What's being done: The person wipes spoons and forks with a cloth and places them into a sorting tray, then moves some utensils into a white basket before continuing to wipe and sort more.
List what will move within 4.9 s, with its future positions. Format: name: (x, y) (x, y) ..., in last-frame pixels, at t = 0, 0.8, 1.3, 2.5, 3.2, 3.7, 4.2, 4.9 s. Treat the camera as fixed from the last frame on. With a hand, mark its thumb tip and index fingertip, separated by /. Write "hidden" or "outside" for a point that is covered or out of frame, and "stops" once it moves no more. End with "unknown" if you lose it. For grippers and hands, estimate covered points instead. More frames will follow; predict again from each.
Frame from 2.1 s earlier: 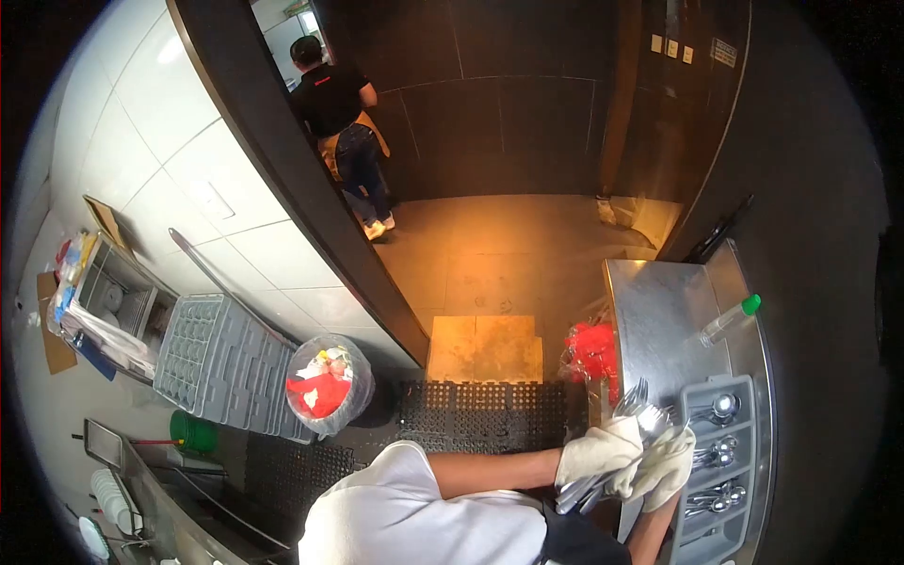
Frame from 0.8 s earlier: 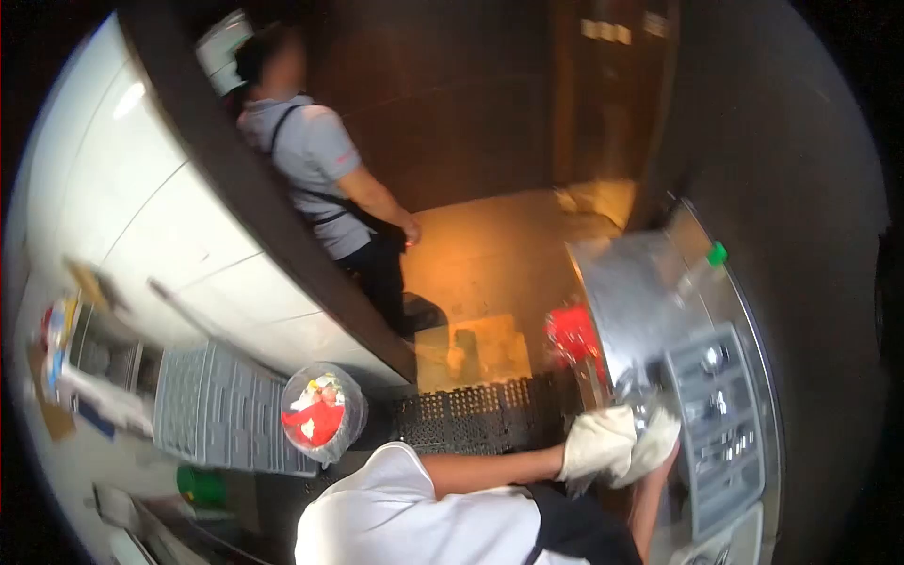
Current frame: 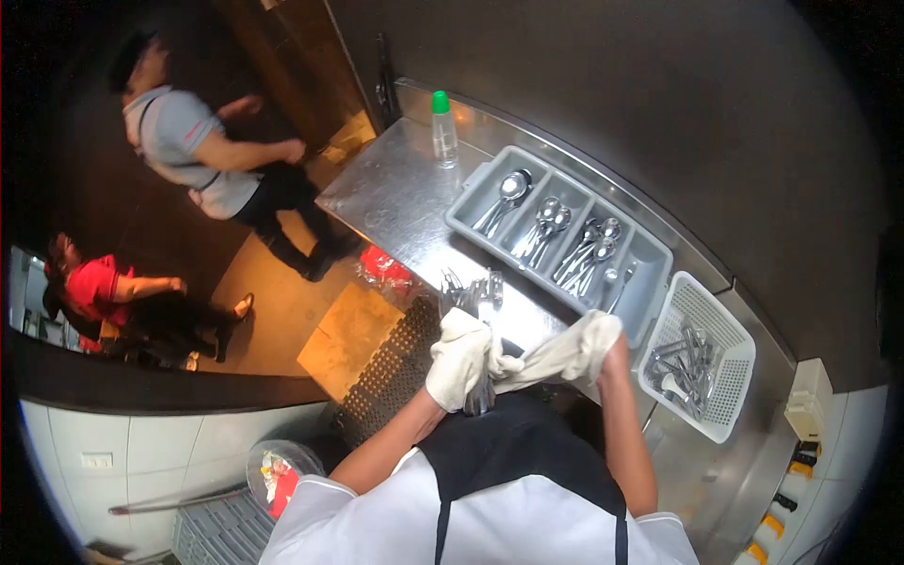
white cloth: (487, 360) (495, 361) (496, 352) (425, 302) (447, 298) (431, 285) (432, 295) (530, 335)
bunch of metal forks and spoons: (475, 305) (476, 317) (475, 314) (413, 254) (428, 246) (441, 239) (439, 252) (541, 289)
left hand: (494, 345)/(494, 355) (510, 363)/(494, 363) (518, 375)/(503, 367) (430, 295)/(414, 299) (440, 275)/(434, 277) (447, 280)/(435, 274) (444, 294)/(438, 302) (548, 326)/(545, 335)
right hand: (599, 317)/(591, 317) (525, 317)/(525, 295) (521, 298)/(521, 287) (519, 241)/(512, 247) (551, 244)/(554, 250) (465, 263)/(471, 255) (494, 259)/(493, 256) (564, 313)/(565, 311)

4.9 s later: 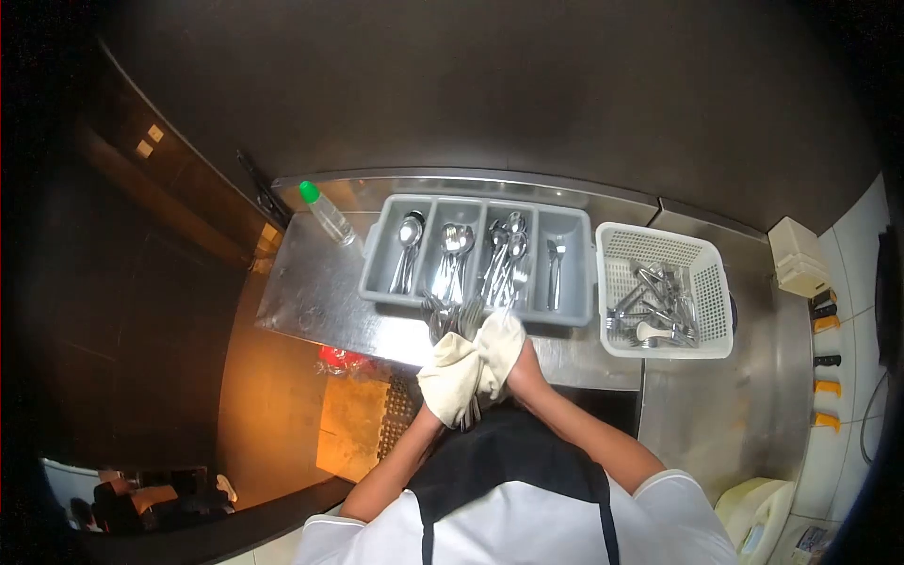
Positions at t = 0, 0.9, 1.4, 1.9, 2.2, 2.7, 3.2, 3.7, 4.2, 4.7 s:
white cloth: (466, 369) (466, 372) (429, 380) (377, 373) (372, 368) (398, 361) (398, 360) (403, 364) (399, 357) (397, 369)
bunch of metal forks and spoons: (453, 323) (453, 330) (404, 341) (353, 337) (346, 333) (371, 324) (376, 321) (378, 325) (367, 322) (378, 332)
left hand: (476, 353)/(479, 363) (478, 361)/(476, 370) (435, 370)/(433, 379) (381, 356)/(383, 367) (379, 352)/(379, 361) (404, 353)/(405, 359) (405, 347)/(404, 352) (407, 364)/(408, 355) (395, 343)/(399, 347) (404, 363)/(404, 369)
right hand: (489, 333)/(491, 329) (499, 315)/(500, 317) (453, 303)/(445, 308) (386, 314)/(383, 323) (383, 306)/(380, 310) (418, 301)/(408, 304) (409, 313)/(405, 311) (427, 282)/(419, 287) (425, 289)/(418, 294) (424, 276)/(422, 282)

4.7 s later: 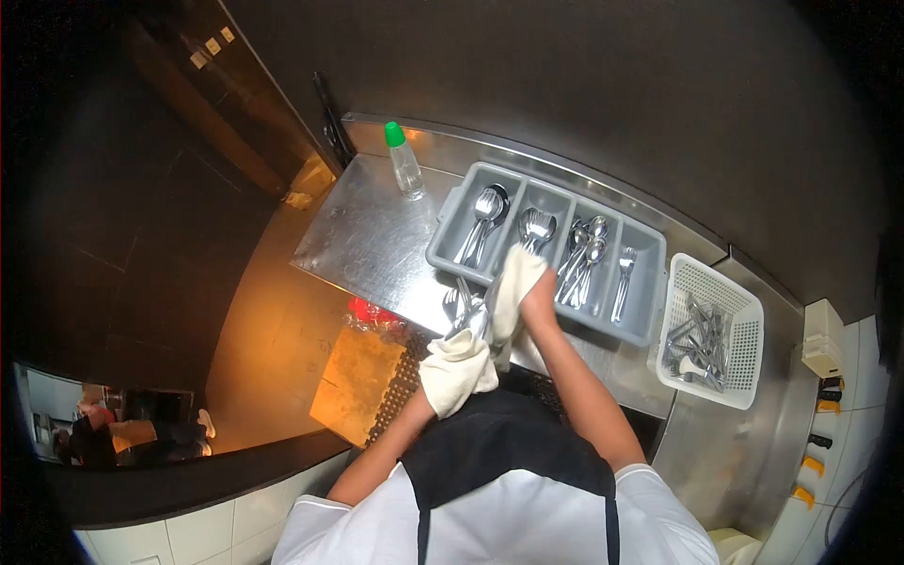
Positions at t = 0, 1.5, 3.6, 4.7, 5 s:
white cloth: (470, 353) (495, 356) (565, 369) (568, 371) (556, 374)
bunch of metal forks and spoons: (463, 311) (487, 309) (567, 323) (578, 330) (563, 323)
left hand: (486, 350)/(482, 357) (502, 354)/(502, 355) (550, 348)/(543, 348) (569, 362)/(571, 366) (564, 375)/(563, 376)
right hand: (517, 260)/(511, 265) (530, 308)/(527, 304) (621, 318)/(608, 314) (623, 316)/(608, 314) (582, 342)/(576, 336)

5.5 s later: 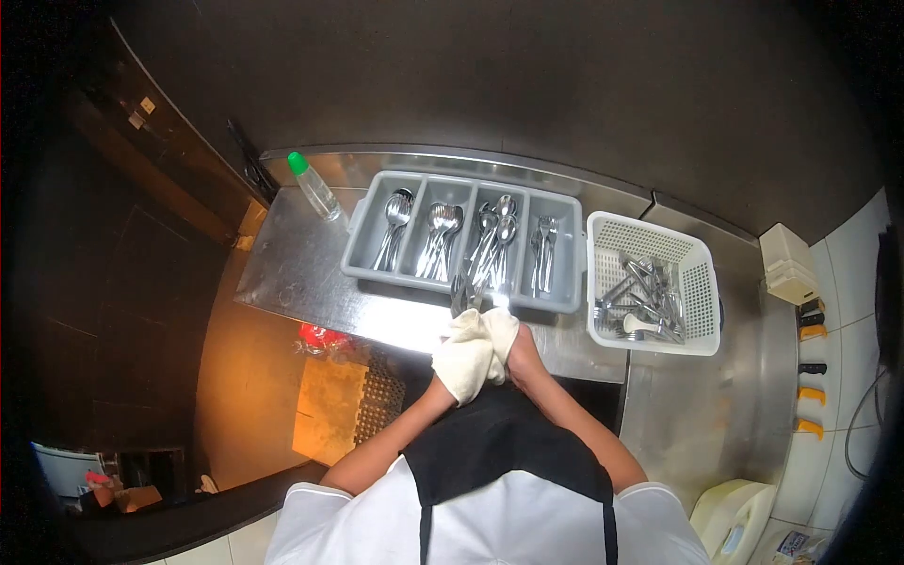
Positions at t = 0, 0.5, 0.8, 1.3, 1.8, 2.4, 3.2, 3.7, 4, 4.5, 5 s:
white cloth: (472, 350) (479, 349) (482, 345) (479, 349) (468, 354) (419, 361) (435, 344) (457, 349) (430, 355) (418, 368) (423, 355)
bunch of metal forks and spoons: (466, 298) (478, 295) (482, 299) (480, 298) (468, 304) (402, 308) (425, 295) (449, 299) (418, 308) (416, 312) (416, 299)
left hand: (486, 351)/(484, 350) (498, 349)/(495, 346) (495, 345)/(492, 345) (491, 334)/(491, 338) (481, 347)/(477, 357) (428, 338)/(430, 346) (443, 338)/(437, 339) (462, 337)/(454, 327) (438, 351)/(434, 356) (432, 361)/(429, 358) (431, 350)/(428, 340)
right hand: (498, 308)/(490, 313) (496, 309)/(490, 308) (512, 287)/(505, 288) (507, 305)/(500, 308) (498, 295)/(490, 296) (430, 307)/(422, 312) (474, 278)/(466, 275) (488, 305)/(477, 298) (448, 284)/(439, 289) (429, 312)/(424, 309) (436, 297)/(428, 295)

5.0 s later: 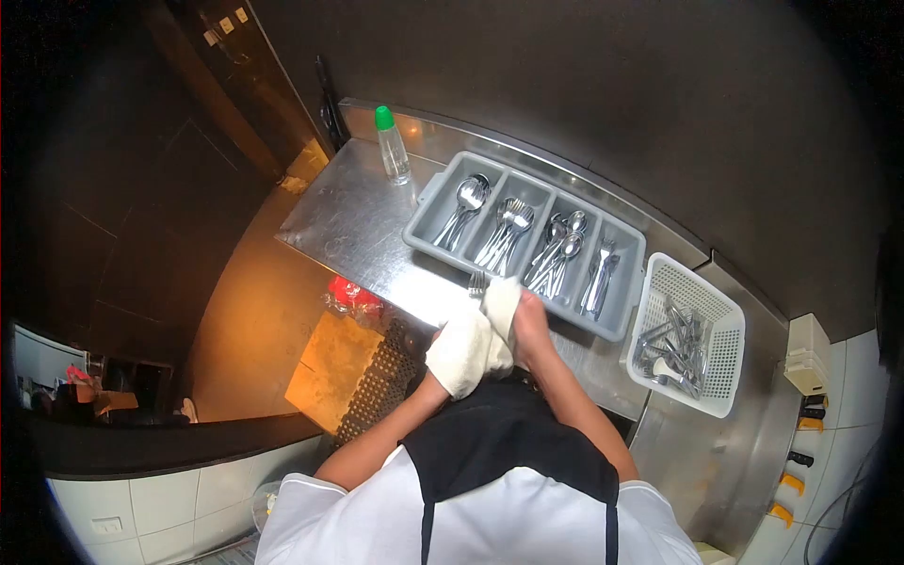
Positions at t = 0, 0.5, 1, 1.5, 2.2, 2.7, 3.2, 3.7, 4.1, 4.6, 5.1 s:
white cloth: (470, 345) (463, 332) (481, 338) (526, 353) (362, 322) (368, 318) (375, 313) (383, 313) (396, 311) (406, 313) (514, 318)
bunch of metal forks: hidden hidden hidden hidden hidden hidden hidden (672, 373) (665, 377) (658, 365) (701, 327)
white soup spoon: (662, 369) (662, 369) (662, 369) (662, 369) (663, 368) (661, 310) stops
left hand: (478, 342)/(478, 331) (467, 334)/(464, 333) (486, 317)/(493, 316) (530, 334)/(532, 337) (302, 281)/(368, 270) (305, 279)/(369, 272) (309, 278)/(368, 275) (323, 277)/(380, 277) (335, 277)/(389, 278) (346, 275)/(400, 281) (502, 255)/(542, 281)
right hand: (502, 293)/(493, 288) (499, 269)/(484, 271) (510, 291)/(498, 294) (573, 310)/(561, 307) (673, 373)/(670, 367) (657, 339)/(661, 335) (656, 351)/(658, 348) (686, 325)/(687, 324) (679, 383)/(678, 377) (668, 376)/(673, 371) (690, 331)/(689, 336)

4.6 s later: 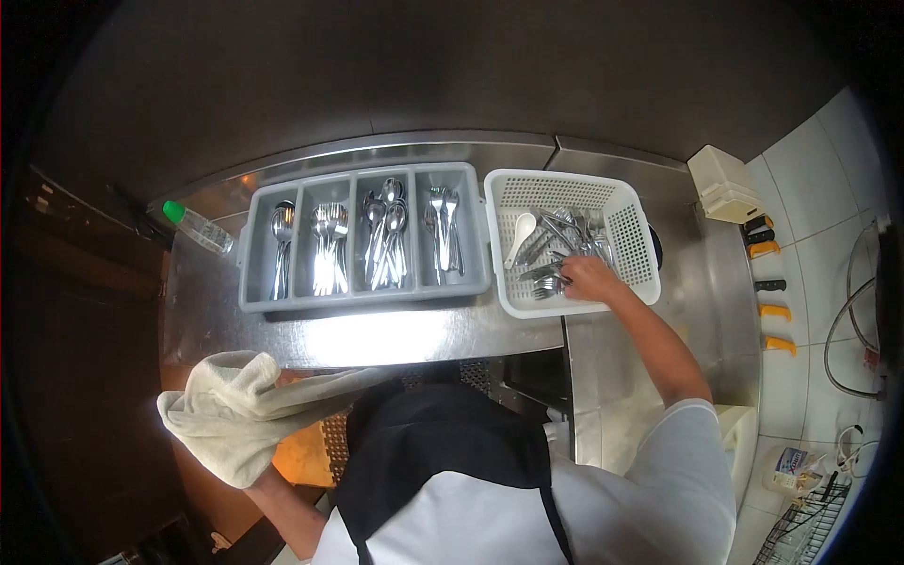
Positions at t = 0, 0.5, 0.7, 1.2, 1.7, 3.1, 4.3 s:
white cloth: (232, 414) (321, 361) (401, 315) (403, 361) (373, 363) (322, 386) (384, 350)
bunch of metal forks: (551, 285) (568, 232) (517, 261) (388, 309) (349, 307) (286, 341) (367, 301)
metal table knives: hidden hidden hidden (540, 250) (540, 250) (540, 250) (520, 255)
left hand: (173, 413)/(207, 395) (272, 312)/(329, 307) (352, 272)/(419, 263) (417, 330)/(424, 345) (363, 317)/(382, 344) (301, 346)/(324, 369) (379, 306)/(411, 326)
right hand: (570, 289)/(573, 280) (560, 239)/(563, 244) (509, 257)/(508, 267) (583, 277)/(586, 275) (561, 253)/(570, 263) (577, 219)/(585, 231) (521, 267)/(525, 267)

